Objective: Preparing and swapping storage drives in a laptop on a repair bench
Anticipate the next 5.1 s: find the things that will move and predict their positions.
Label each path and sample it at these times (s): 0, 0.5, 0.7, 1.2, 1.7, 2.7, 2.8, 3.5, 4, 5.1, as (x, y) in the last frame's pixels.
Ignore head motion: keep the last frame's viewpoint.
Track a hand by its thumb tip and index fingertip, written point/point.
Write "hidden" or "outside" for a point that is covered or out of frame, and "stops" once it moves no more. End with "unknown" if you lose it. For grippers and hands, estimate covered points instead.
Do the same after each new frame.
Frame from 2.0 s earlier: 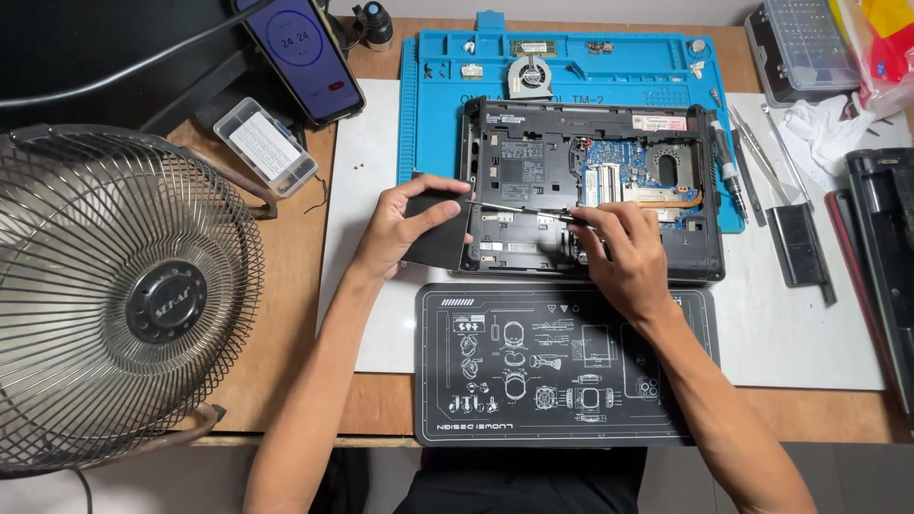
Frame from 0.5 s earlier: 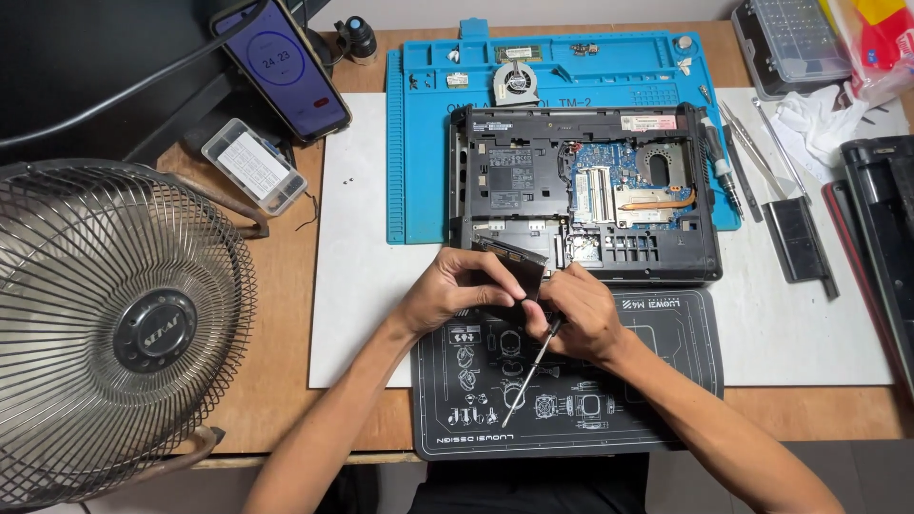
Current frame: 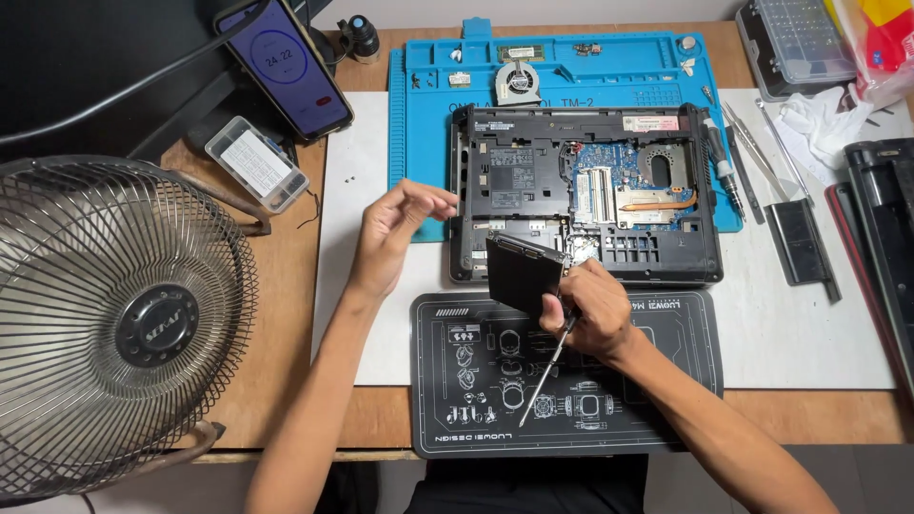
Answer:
left hand: (430, 197)/(441, 209) (373, 171)/(381, 186) (371, 168)/(373, 175) (344, 161)/(343, 162) (338, 162)/(341, 160) (361, 174)/(361, 177) (359, 172)/(360, 176) (351, 163)/(354, 165) (356, 175)/(349, 171) (342, 189)/(338, 177)

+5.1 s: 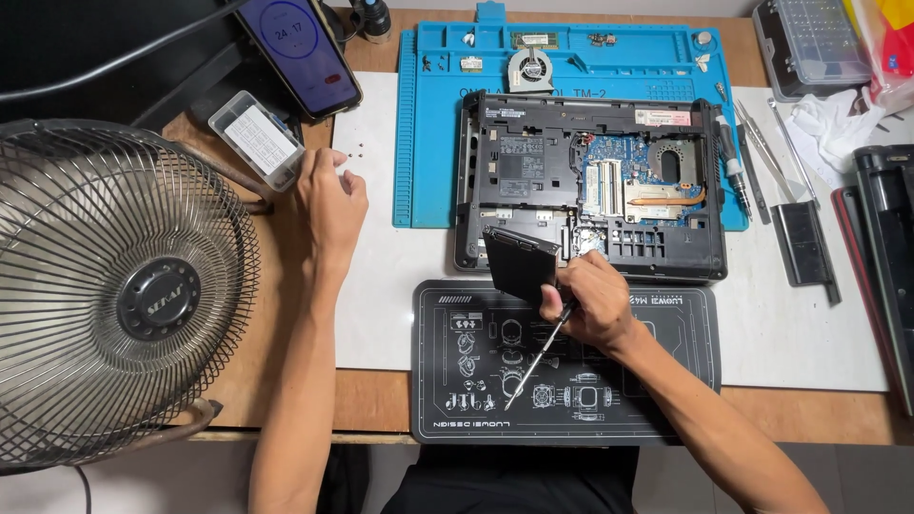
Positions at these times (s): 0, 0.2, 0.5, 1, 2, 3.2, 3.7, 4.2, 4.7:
black 2.5-inch SSD with green label and metal bracket: (520, 264) (520, 265) (518, 264) (519, 265) (518, 264) (518, 265) (537, 254) (492, 205) (394, 146)
long thin screwdriver with black handle: (547, 346) (546, 345) (544, 346) (544, 345) (544, 345) (545, 344) (556, 337) (555, 291) (536, 213)
left hand: (346, 171)/(343, 158) (352, 165)/(347, 148) (356, 159)/(353, 145) (361, 149)/(359, 142) (356, 140)/(359, 141) (357, 136)/(356, 133) (475, 197)/(473, 199) (505, 223)/(506, 207) (411, 162)/(401, 146)
right hand: (548, 289)/(553, 287) (545, 289)/(550, 286) (546, 289)/(551, 287) (546, 289)/(552, 287) (546, 290)/(551, 286) (546, 289)/(552, 287) (561, 279)/(566, 278) (549, 263)/(566, 244) (561, 239)/(548, 216)

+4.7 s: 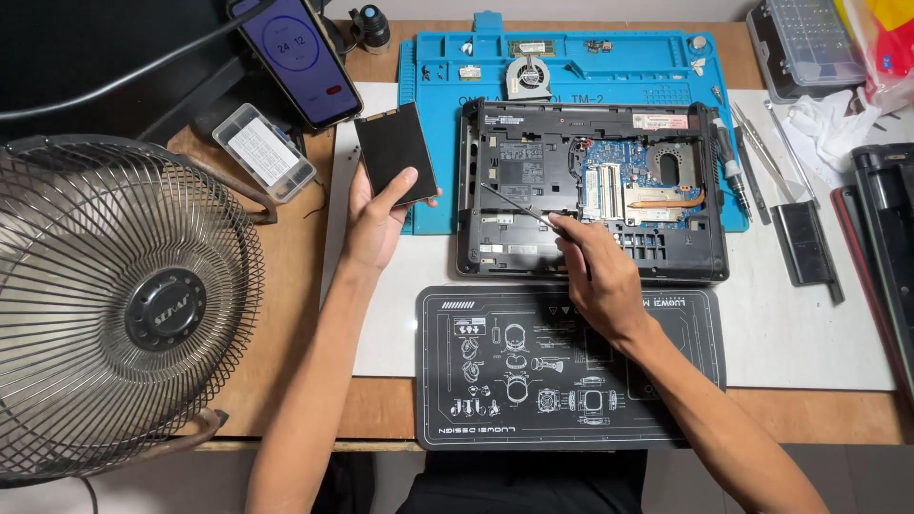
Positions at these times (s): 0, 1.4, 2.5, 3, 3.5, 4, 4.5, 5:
black 2.5-inch SSD with green label and metal bracket: (397, 154) (420, 160) (422, 161) (418, 160) (423, 160) (432, 163) stops
long thin screwdriver with black handle: (538, 217) (512, 241) (514, 243) (512, 244) (512, 244) (523, 246) stops
left hand: (415, 169)/(404, 154) (418, 171)/(420, 176) (425, 171)/(423, 171) (419, 170)/(419, 175) (426, 169)/(423, 173) (434, 177)/(432, 175) stops
right hand: (564, 242)/(550, 220) (540, 263)/(536, 251) (541, 262)/(537, 250) (539, 263)/(534, 251) (540, 262)/(535, 250) (555, 260)/(552, 267) (561, 256)/(561, 271) (556, 262)/(555, 272)

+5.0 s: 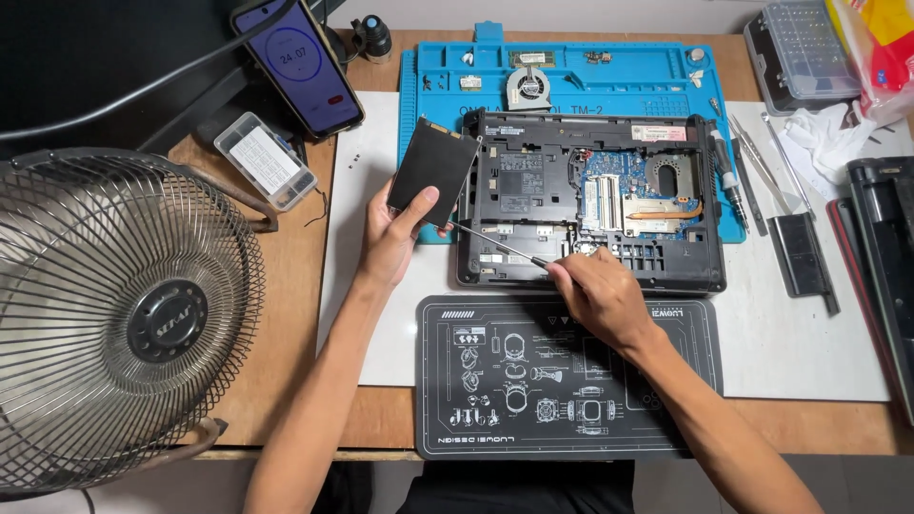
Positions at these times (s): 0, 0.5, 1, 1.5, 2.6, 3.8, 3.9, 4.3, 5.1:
black 2.5-inch SSD with green label and metal bracket: (433, 173) (432, 171) (438, 174) (436, 172) (438, 171) (439, 174) (439, 174) (442, 176) (454, 182)
long thin screwdriver with black handle: (524, 256) (526, 252) (530, 253) (532, 242) (537, 236) (540, 233) (540, 232) (542, 228) (550, 225)
left hand: (435, 186)/(434, 184) (435, 185)/(432, 183) (442, 185)/(440, 183) (440, 189)/(436, 184) (435, 186)/(439, 182) (439, 192)/(440, 176) (440, 193)/(427, 154) (432, 195)/(445, 182) (473, 216)/(473, 199)
right hand: (556, 270)/(555, 280) (552, 264)/(549, 256) (561, 261)/(559, 267) (560, 256)/(563, 247) (564, 250)/(567, 238) (564, 244)/(567, 229) (566, 244)/(568, 230) (571, 238)/(574, 226) (581, 233)/(586, 224)

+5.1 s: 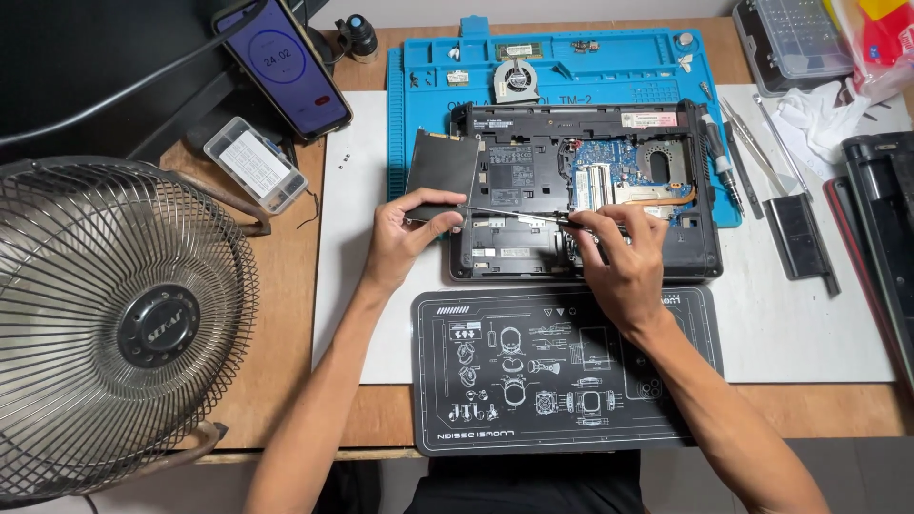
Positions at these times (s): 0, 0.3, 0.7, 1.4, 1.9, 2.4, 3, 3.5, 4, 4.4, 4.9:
black 2.5-inch SSD with green label and metal bracket: (441, 178) (444, 180) (443, 180) (535, 265) stops
long thin screwdriver with black handle: (541, 218) (543, 221) (547, 214) (591, 324) (613, 340) (596, 348) stops
tiny dark screw: (467, 208) (466, 212) hidden hidden hidden hidden hidden hidden (357, 174) hidden hidden
left hand: (461, 212)/(461, 195) (462, 212)/(463, 207) (455, 203)/(459, 204) (515, 316)/(523, 309) (374, 174)/(378, 170) (358, 171)/(358, 167) (360, 171)/(357, 163) (360, 171)/(355, 164) (334, 176)/(347, 174) (339, 178)/(357, 168) (356, 197)/(356, 169)
right hand: (573, 225)/(576, 216) (571, 227)/(572, 218) (570, 228)/(572, 220) (555, 286)/(587, 304) (584, 280)/(594, 300) (571, 291)/(579, 301) stops

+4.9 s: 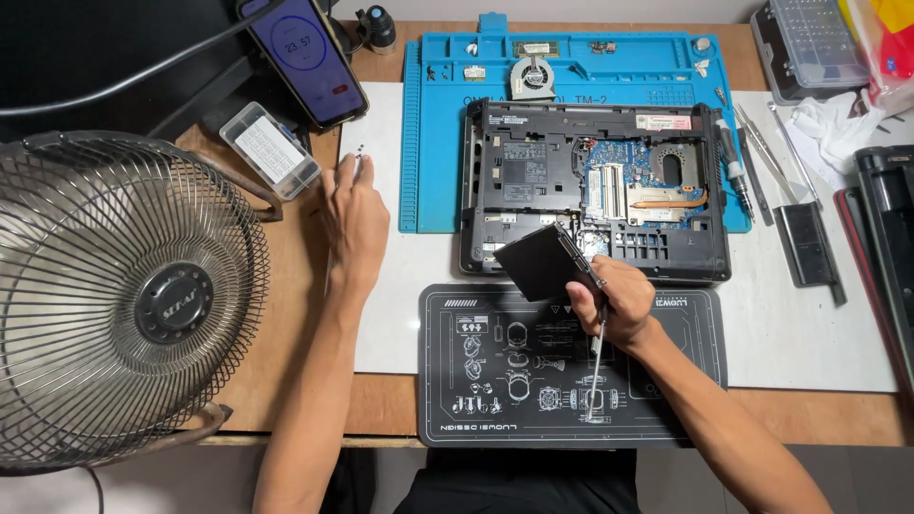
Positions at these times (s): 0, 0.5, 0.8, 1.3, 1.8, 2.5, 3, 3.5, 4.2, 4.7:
black 2.5-inch SSD with green label and metal bracket: (544, 263) (541, 265) (541, 264) (542, 263) (544, 264) (544, 265) (542, 266) (558, 255) (459, 190) (420, 163)
long thin screwdriver with black handle: (597, 347) (596, 347) (596, 346) (597, 346) (600, 347) (601, 345) (598, 348) (610, 343) (558, 283) (481, 320)
left hand: (365, 188)/(367, 159) (376, 188)/(363, 161) (377, 184)/(362, 158) (376, 180)/(363, 152) (378, 180)/(365, 157) (373, 174)/(365, 150) (381, 179)/(369, 157) (478, 244)/(537, 224) (436, 214)/(450, 182) (411, 164)/(407, 143)
right hand: (577, 288)/(585, 297) (576, 291)/(582, 300) (575, 291)/(583, 300) (575, 290)/(584, 299) (576, 290)/(586, 300) (579, 288)/(589, 299) (577, 291)/(585, 302) (591, 287)/(597, 294) (576, 284)/(560, 266) (504, 317)/(515, 320)

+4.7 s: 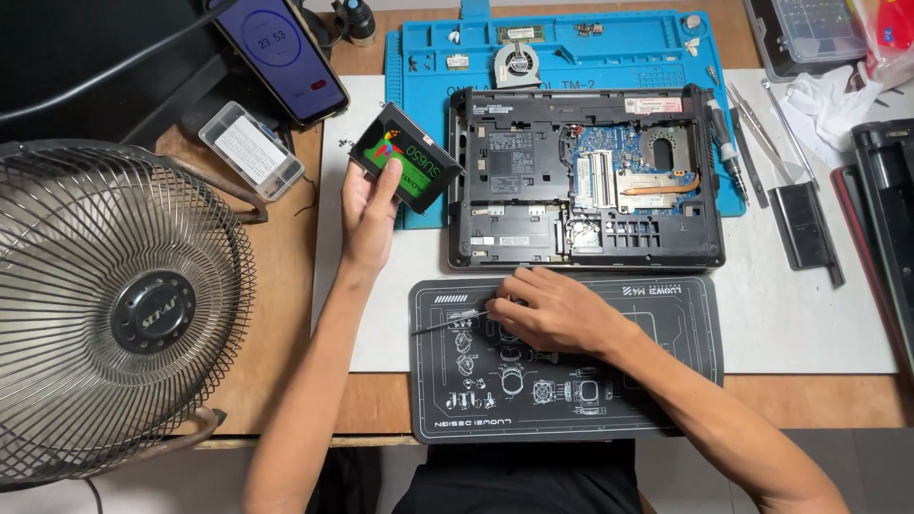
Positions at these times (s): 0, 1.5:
black 2.5-inch SSD with green label and metal bracket: (404, 157) (450, 118)
long thin screwdriver with black handle: (471, 316) (506, 302)
left hand: (394, 159)/(390, 137) (453, 97)/(454, 76)
right hand: (496, 311)/(507, 313) (503, 87)/(489, 87)

